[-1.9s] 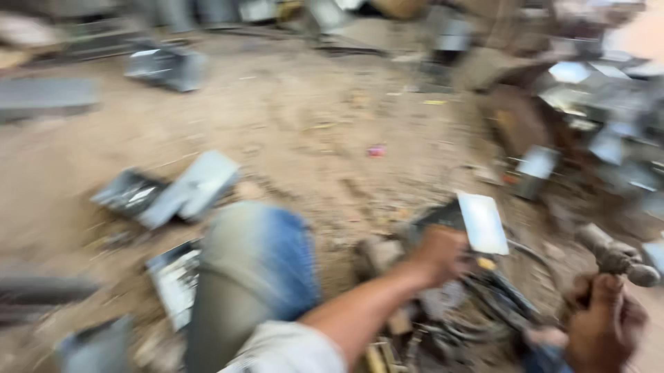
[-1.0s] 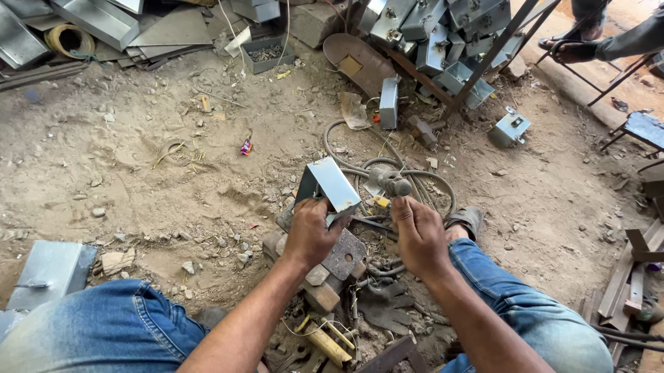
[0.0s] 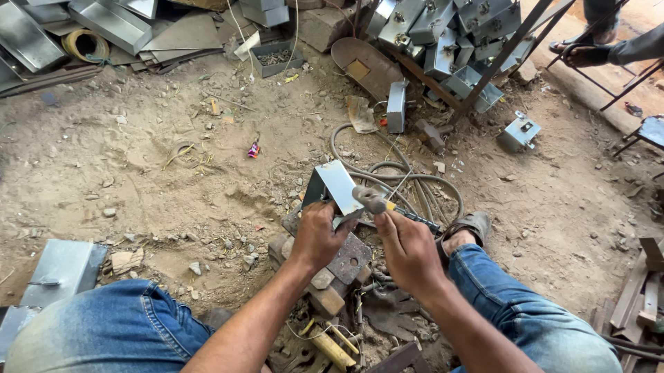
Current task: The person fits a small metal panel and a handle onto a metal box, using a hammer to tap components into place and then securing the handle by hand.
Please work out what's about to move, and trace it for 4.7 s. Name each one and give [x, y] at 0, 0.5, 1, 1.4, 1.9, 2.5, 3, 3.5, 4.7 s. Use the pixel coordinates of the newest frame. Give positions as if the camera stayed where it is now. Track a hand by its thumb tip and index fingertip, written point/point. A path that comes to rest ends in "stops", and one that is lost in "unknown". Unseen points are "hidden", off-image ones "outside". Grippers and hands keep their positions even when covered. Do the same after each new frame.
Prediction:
grey metal box with ring handle: [334, 191] [334, 187] [336, 184] [340, 188] [337, 189] [340, 197] [319, 228] [313, 228] [320, 227]
ball-peen hammer: [372, 202] [360, 209] [386, 191] [393, 189] [379, 200] [399, 188] [391, 202] [365, 216] [383, 183]
left hand: [353, 222]/[348, 217] [353, 220]/[352, 209] [358, 216]/[352, 211] [358, 222]/[351, 210] [356, 221]/[353, 213] [351, 230]/[347, 221] [300, 202]/[302, 222] [303, 208]/[305, 224] [308, 206]/[311, 223]
right hand: [379, 216]/[383, 243] [374, 217]/[381, 248] [391, 209]/[392, 240] [396, 207]/[397, 236] [393, 210]/[393, 239] [409, 200]/[402, 215] [403, 209]/[396, 233] [372, 221]/[373, 242] [386, 195]/[370, 197]

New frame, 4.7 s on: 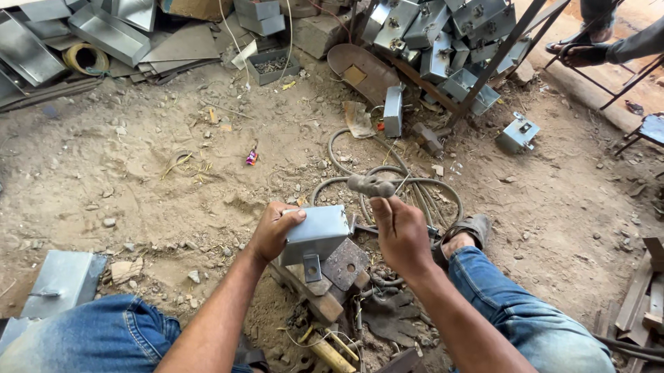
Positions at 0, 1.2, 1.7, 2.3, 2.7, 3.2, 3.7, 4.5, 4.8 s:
grey metal box with ring handle: [314, 234] [324, 243] [318, 234] [343, 214] [306, 223] [318, 235] stops
ball-peen hammer: [373, 189] [375, 223] [353, 242] [370, 272] [385, 239] [385, 217] [371, 219] [364, 209] [362, 200]
left hand: [301, 214]/[305, 230] [298, 183]/[322, 197] [271, 182]/[293, 194] [332, 252]/[340, 253] [292, 202]/[294, 215] [324, 211]/[323, 216] [326, 210]/[325, 214] stops
right hand: [376, 200]/[362, 203] [358, 242]/[359, 222] [354, 268]/[343, 237] [388, 216]/[357, 246] [396, 224]/[377, 250] [399, 234]/[383, 245] [387, 226]/[379, 248] [385, 213]/[370, 230] [379, 207]/[365, 216]

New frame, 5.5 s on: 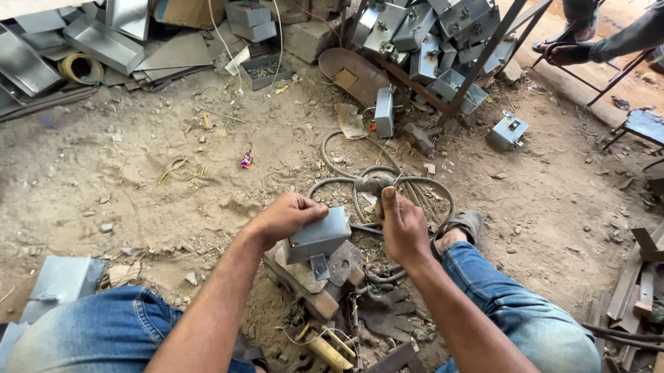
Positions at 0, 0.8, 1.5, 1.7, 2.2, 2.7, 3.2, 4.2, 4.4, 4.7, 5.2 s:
grey metal box with ring handle: [317, 235] [317, 206] [314, 203] [315, 207] stops
ball-peen hammer: [375, 186] hidden [366, 205] [356, 209] [358, 210] [334, 213] [322, 221] [348, 212] [386, 196] [403, 177] [376, 241]
left hand: [327, 209]/[328, 222] [317, 203]/[311, 199] [317, 203]/[314, 198] [315, 201]/[312, 198] [312, 200]/[311, 206] [313, 199]/[312, 207] [313, 200]/[311, 209] [314, 199]/[312, 208] [314, 197]/[312, 206] [316, 201]/[314, 207] [316, 195]/[314, 207]
right hand: [392, 192]/[384, 219] [402, 195]/[380, 198] [372, 200]/[360, 195] [357, 208]/[356, 206] [370, 204]/[361, 205] [366, 210]/[360, 205] [361, 221]/[361, 227] [363, 216]/[359, 221] [376, 213]/[372, 224] [391, 200]/[383, 222] [382, 250]/[386, 244]

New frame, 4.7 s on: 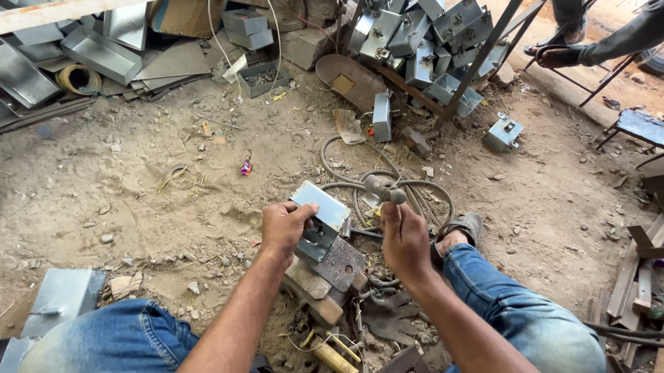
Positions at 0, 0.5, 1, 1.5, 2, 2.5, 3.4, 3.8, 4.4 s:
grey metal box with ring handle: [319, 219] [317, 217] [319, 219] [318, 221] [323, 221] [349, 213] [336, 241] [333, 246] [328, 236]
ball-peen hammer: hidden [370, 251] [399, 297] [389, 356] stops
left hand: [314, 211]/[312, 217] [315, 205]/[313, 218] [315, 207]/[312, 218] [316, 209]/[313, 220] [314, 206]/[315, 222] [340, 270]/[335, 237] [356, 295]/[348, 281] [364, 300]/[358, 294] [368, 301]/[357, 288]
right hand: [387, 208]/[381, 230] [382, 256]/[386, 251] [400, 328]/[407, 318] [386, 277]/[390, 268] [334, 232]/[349, 198] [386, 203]/[391, 187] [364, 266]/[360, 228] [368, 258]/[357, 226] [364, 282]/[353, 221]

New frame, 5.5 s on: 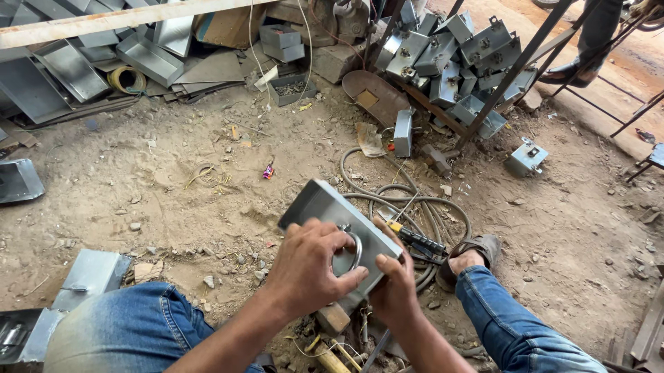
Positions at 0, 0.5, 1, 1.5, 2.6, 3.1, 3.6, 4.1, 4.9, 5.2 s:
grey metal box with ring handle: [342, 240] [358, 245] [368, 246] [371, 252] [362, 264] [358, 264] [357, 274] stops
left hand: [362, 275]/[346, 248] [364, 284]/[319, 187] [335, 241]/[308, 184] [342, 245]/[321, 205] [347, 255]/[318, 226] [335, 254]/[320, 231] [330, 261]/[310, 231] [330, 262]/[308, 230] [337, 260]/[312, 235] [335, 242]/[326, 230]
right hand: [378, 262]/[371, 224] [387, 263]/[387, 227] [413, 259]/[401, 221] [424, 260]/[402, 224] [416, 260]/[399, 236] [411, 262]/[394, 241] [408, 263]/[392, 242] [408, 264]/[392, 243] [409, 261]/[391, 243] [414, 256]/[396, 239]

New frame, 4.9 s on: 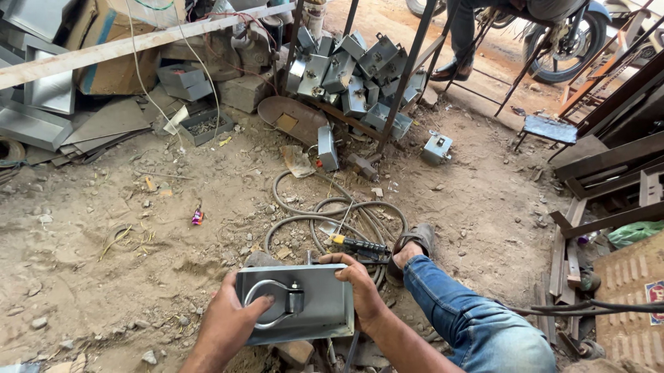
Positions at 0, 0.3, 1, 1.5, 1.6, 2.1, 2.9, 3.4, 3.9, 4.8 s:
grey metal box with ring handle: [296, 303] [297, 301] [299, 300] [299, 297] [299, 299] [293, 303] [286, 310] [288, 309] [286, 309] [249, 270]
left hand: [270, 297]/[241, 278] [262, 281]/[254, 269] [269, 288]/[252, 268] [263, 286]/[253, 266] [260, 286]/[254, 264] [251, 307]/[236, 272] [246, 312]/[236, 274] [244, 311]/[243, 274] [247, 309]/[244, 275] [210, 284]/[207, 250]
right hand: [340, 278]/[322, 263] [344, 271]/[325, 258] [346, 270]/[328, 256] [345, 270]/[327, 257] [344, 270]/[328, 257] [339, 276]/[323, 260] [335, 287]/[320, 259] [336, 286]/[321, 265] [335, 284]/[319, 264] [367, 247]/[379, 181]

